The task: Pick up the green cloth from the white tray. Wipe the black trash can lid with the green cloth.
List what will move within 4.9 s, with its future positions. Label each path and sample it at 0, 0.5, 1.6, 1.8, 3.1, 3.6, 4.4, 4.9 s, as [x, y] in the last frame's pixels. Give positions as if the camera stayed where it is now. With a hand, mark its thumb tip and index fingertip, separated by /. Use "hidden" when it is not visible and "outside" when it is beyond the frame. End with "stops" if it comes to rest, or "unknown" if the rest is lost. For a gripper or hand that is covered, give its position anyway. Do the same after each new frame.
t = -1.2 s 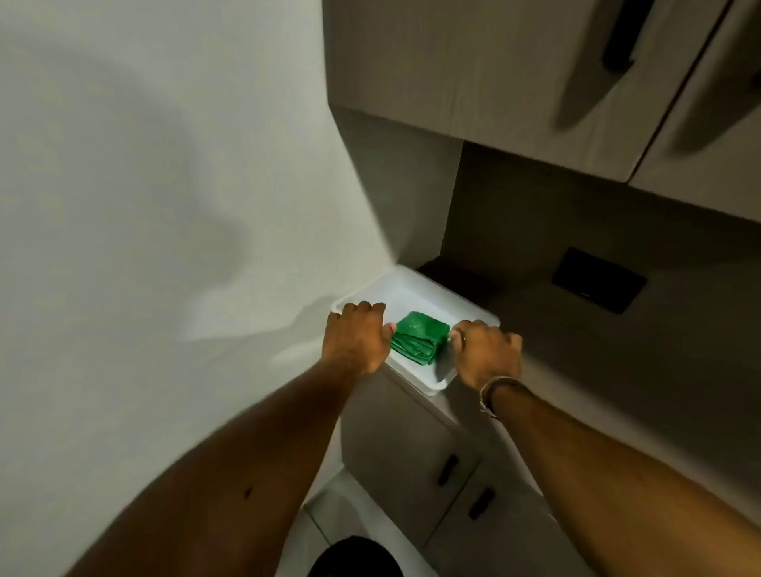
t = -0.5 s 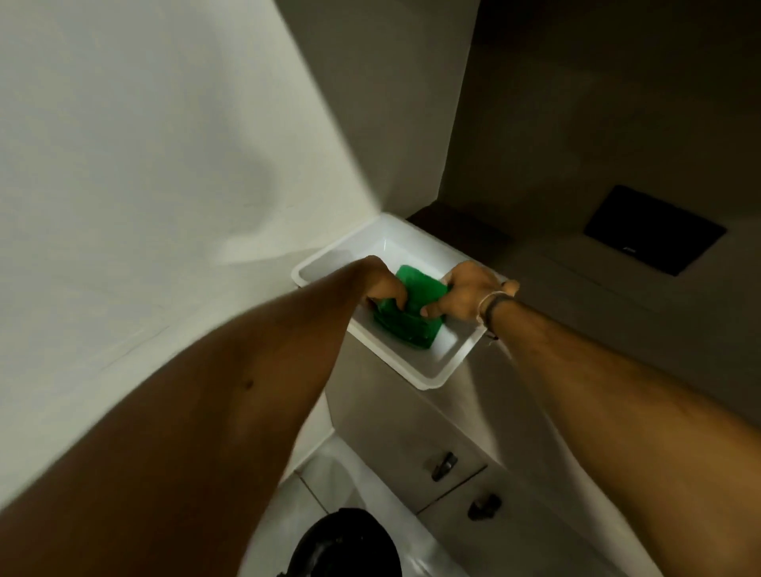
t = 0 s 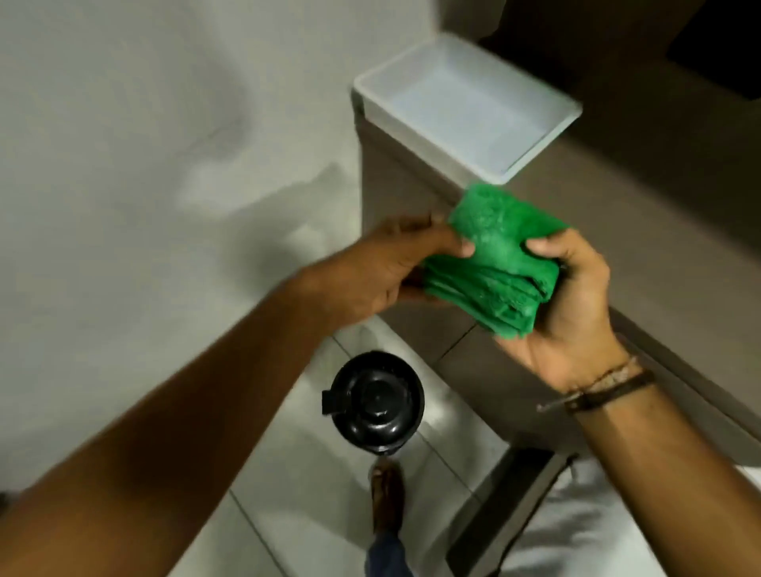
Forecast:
green cloth: [496, 258] [423, 389] [372, 371] [344, 387] [397, 368] [341, 410] [379, 426] [381, 407]
left hand: [468, 251]/[469, 245] [327, 394]/[308, 384] [346, 444]/[335, 378] stops
right hand: [511, 249]/[450, 226] [423, 379]/[409, 374] [366, 380]/[372, 358] [341, 400]/[339, 376] [386, 374]/[391, 361] [340, 427]/[335, 402] [377, 441]/[373, 415] [378, 418]/[376, 395]

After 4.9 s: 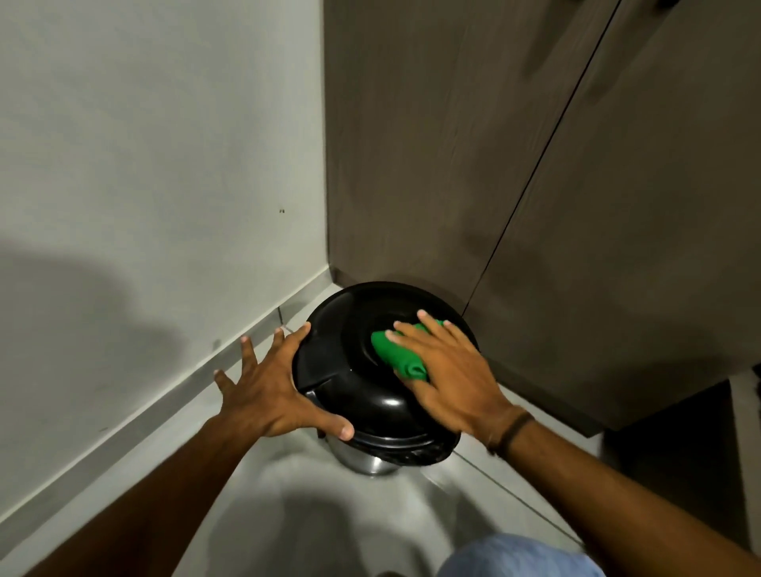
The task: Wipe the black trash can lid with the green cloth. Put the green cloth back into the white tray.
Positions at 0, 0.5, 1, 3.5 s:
green cloth: [402, 353] [395, 339] [457, 310] hidden
right hand: [402, 369]/[389, 324] [399, 365]/[388, 319] [446, 314]/[451, 288] unknown

